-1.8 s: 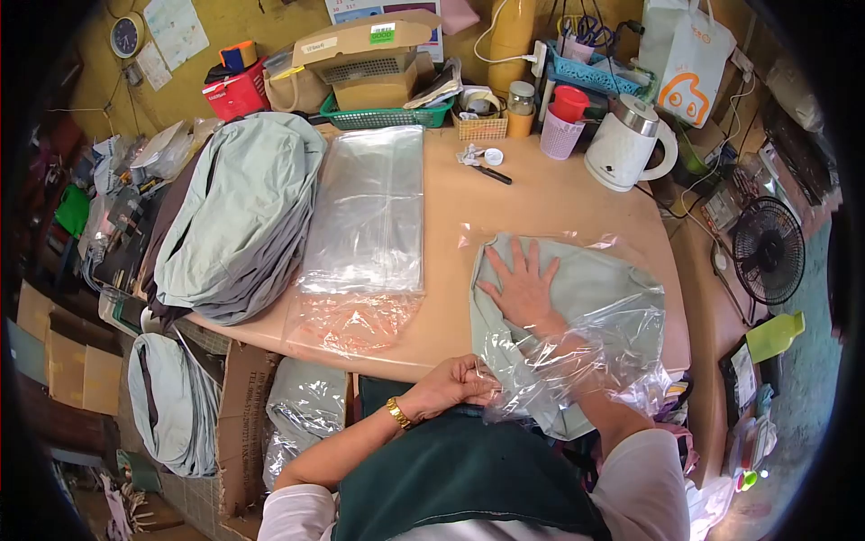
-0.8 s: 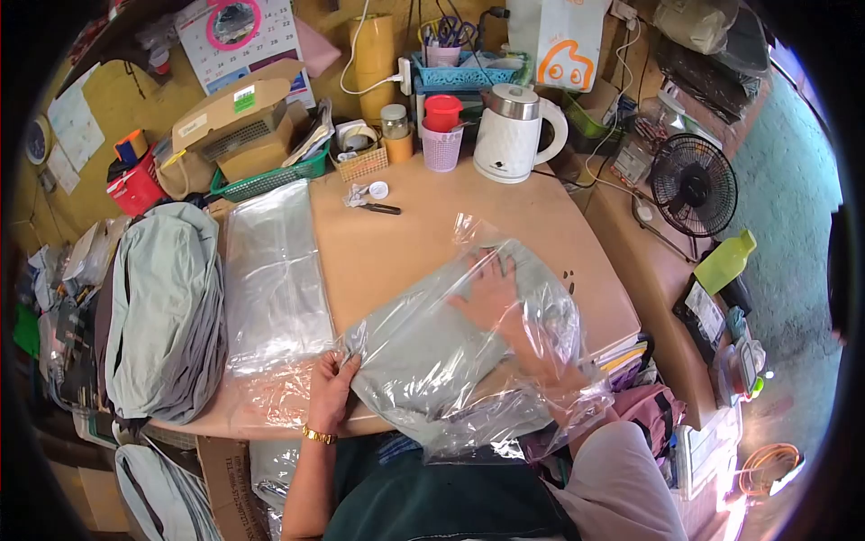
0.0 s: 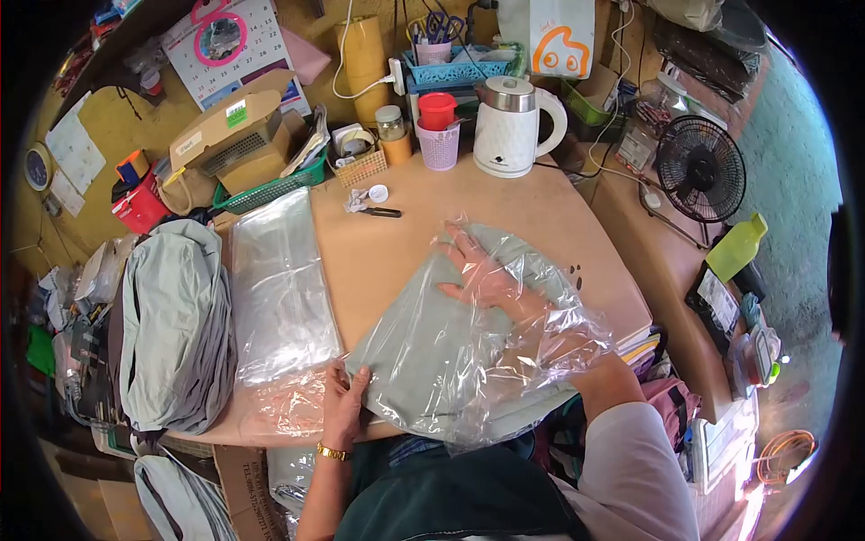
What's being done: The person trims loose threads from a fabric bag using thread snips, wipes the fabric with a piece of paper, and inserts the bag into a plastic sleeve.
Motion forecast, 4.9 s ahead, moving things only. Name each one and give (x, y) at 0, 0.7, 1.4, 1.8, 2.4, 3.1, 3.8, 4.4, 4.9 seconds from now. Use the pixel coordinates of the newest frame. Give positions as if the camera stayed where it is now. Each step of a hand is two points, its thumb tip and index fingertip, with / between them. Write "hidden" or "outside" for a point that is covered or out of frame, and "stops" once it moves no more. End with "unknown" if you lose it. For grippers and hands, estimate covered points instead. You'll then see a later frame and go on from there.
pale green fabric bag: (453, 335) (430, 342) (304, 359) (287, 346) (295, 382) (338, 350) (343, 352) (343, 357) (345, 395)
clear plastic sleeve: (476, 338) (460, 336) (339, 351) (314, 319) (347, 358) (394, 326) (397, 323) (376, 336) (383, 364)
left hand: (367, 369)/(356, 357) (350, 359)/(363, 359) (242, 356)/(246, 357) (264, 408)/(271, 408) (277, 341)/(257, 312) (273, 275)/(267, 285) (335, 304)/(310, 270) (328, 323)/(301, 295) (426, 329)/(430, 279)
right hand: (440, 288)/(443, 244) (431, 273)/(429, 232) (504, 288)/(413, 309) (414, 225)/(405, 235) (368, 373)/(350, 294) (528, 266)/(535, 259) (512, 259)/(510, 268) (461, 304)/(455, 300) (504, 377)/(460, 347)

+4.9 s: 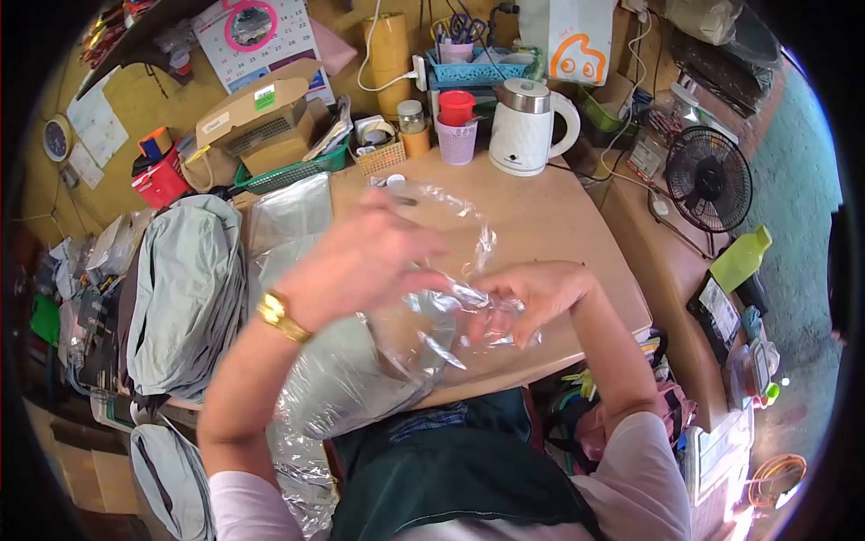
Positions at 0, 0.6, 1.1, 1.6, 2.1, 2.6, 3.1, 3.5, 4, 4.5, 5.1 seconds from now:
pale green fabric bag: (354, 345) (308, 356) (298, 353) (317, 341) (278, 370) (274, 368) (285, 375) (306, 377) (289, 352) stops
clear plastic sleeve: (392, 322) (338, 328) (330, 306) (346, 305) (311, 325) (306, 314) (327, 349) (335, 355) (324, 350) stops
left hand: (433, 296)/(440, 251) (241, 270)/(226, 239) (192, 238)/(190, 239) (255, 283)/(258, 214) (202, 222)/(183, 217) (184, 185)/(190, 210) (359, 233)/(341, 176) (370, 292)/(354, 194) (365, 321)/(385, 311) (379, 295)/(382, 286) (371, 331)/(362, 336)
right hand: (502, 348)/(463, 320) (524, 280)/(534, 265) (521, 221)/(529, 209) (528, 217)/(536, 219) (538, 227)/(546, 223) (528, 219)/(537, 227) (489, 199)/(486, 188) (410, 228)/(421, 236) (380, 262)/(385, 235) (382, 248)/(363, 254) (389, 299)/(389, 282)

